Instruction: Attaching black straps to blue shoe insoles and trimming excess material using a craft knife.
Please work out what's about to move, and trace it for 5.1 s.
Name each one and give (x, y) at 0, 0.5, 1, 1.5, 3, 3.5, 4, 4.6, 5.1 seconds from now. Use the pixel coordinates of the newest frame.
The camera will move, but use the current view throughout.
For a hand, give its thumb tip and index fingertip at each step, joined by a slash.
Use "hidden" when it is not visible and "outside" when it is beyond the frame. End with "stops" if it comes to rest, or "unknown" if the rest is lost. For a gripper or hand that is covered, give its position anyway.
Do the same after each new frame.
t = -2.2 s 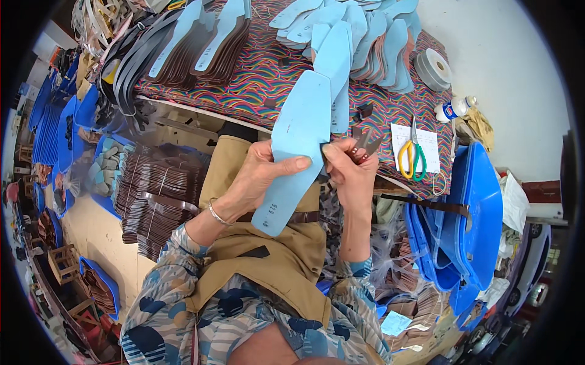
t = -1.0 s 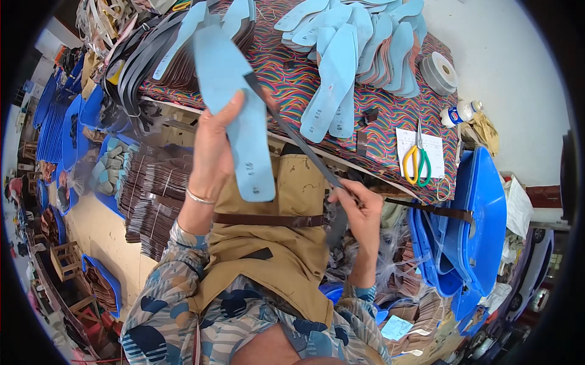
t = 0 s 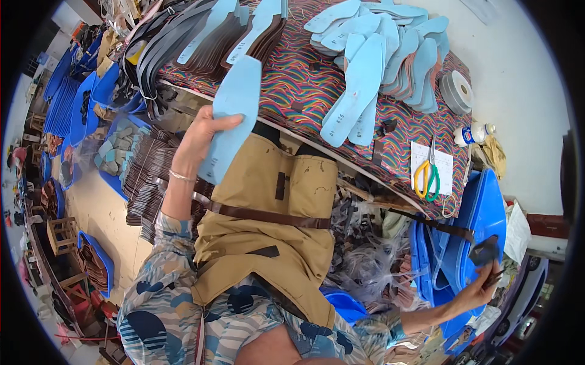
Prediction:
light blue shoe insole: (230, 117) (317, 158) (326, 166) (306, 158) (315, 130) (321, 116) (335, 140) (331, 138) (283, 108)
dark brown edging strap: (484, 251) (363, 207) (361, 177) (337, 176) (332, 166) (347, 146) (348, 181) (342, 178) (326, 172)
small thread snips: (494, 278) (400, 208) (401, 188) (366, 190) (330, 199) (361, 181) (394, 162) (383, 153) (332, 208)
left hand: (250, 123)/(255, 119) (326, 165)/(337, 156) (333, 159)/(343, 159) (308, 144)/(326, 159) (331, 116)/(336, 117) (337, 136)/(348, 143) (353, 184)/(353, 181) (346, 183)/(350, 177) (309, 103)/(317, 104)
right hand: (484, 265)/(489, 257) (382, 208)/(386, 202) (369, 179)/(376, 170) (344, 174)/(347, 166) (323, 192)/(327, 171) (340, 171)/(339, 169) (370, 154)/(358, 156) (362, 142)/(358, 159) (326, 201)/(328, 187)

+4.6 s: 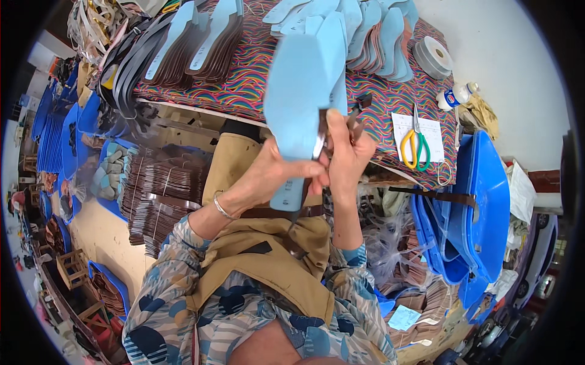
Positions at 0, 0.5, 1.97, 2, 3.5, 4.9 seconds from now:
light blue shoe insole: (296, 120) (240, 100) (275, 190) (274, 188) (289, 150) (284, 156)
dark brown edging strap: (315, 160) (298, 156) (319, 182) (319, 182) (284, 70) (258, 75)
small thread snips: (355, 126) (313, 193) (412, 178) (410, 182) (325, 185) hidden
left hand: (319, 164)/(323, 157) (264, 90)/(275, 90) (283, 204)/(289, 189) (286, 204)/(291, 190) (311, 158)/(321, 149) (281, 120)/(286, 119)
right hand: (330, 119)/(330, 137) (306, 187)/(306, 172) (379, 184)/(385, 177) (373, 189)/(380, 182) (310, 178)/(314, 160) (328, 171)/(324, 166)

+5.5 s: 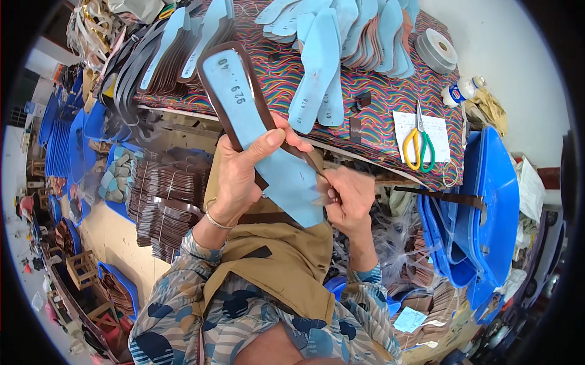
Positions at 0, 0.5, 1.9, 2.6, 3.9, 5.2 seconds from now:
light blue shoe insole: (262, 137) (265, 136) (295, 173) (278, 171) (200, 43) (200, 43)
dark brown edging strap: (222, 47) (230, 48) (334, 96) (293, 119) (183, 81) (183, 81)
small thread snips: (327, 192) (328, 174) (368, 111) (333, 145) hidden (234, 185)
long glossy brown strap: (270, 218) (270, 218) (270, 218) (270, 218) (222, 214) (166, 235)
left hand: (279, 134)/(284, 122) (282, 143)/(288, 120) (294, 137)/(338, 167) (279, 121)/(306, 156) (186, 103)/(190, 95) (145, 175)/(145, 163)
right hand: (330, 188)/(324, 172) (304, 170)/(322, 181) (351, 105)/(341, 119) (305, 130)/(298, 137) (246, 205)/(249, 195) (222, 194)/(227, 194)

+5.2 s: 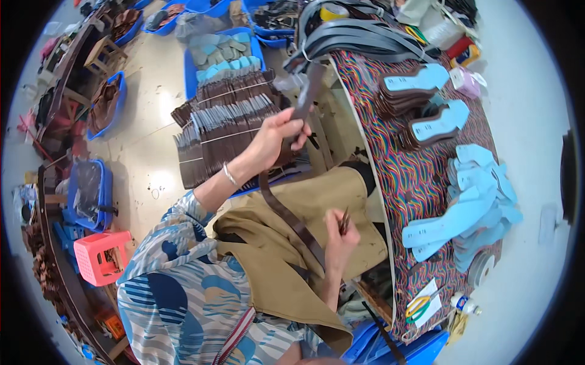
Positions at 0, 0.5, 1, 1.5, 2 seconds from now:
small thread snips: (345, 222) (377, 189) (383, 203) outside outside
long glossy brown strap: (279, 205) (318, 241) (321, 244) (330, 249) (325, 258)
left hand: (299, 122)/(310, 114) (345, 188)/(358, 183) (352, 171)/(356, 186) (206, 94)/(210, 89) (260, 134)/(261, 132)
right hand: (329, 216)/(329, 217) (356, 178)/(357, 179) (362, 194)/(362, 194) outside outside

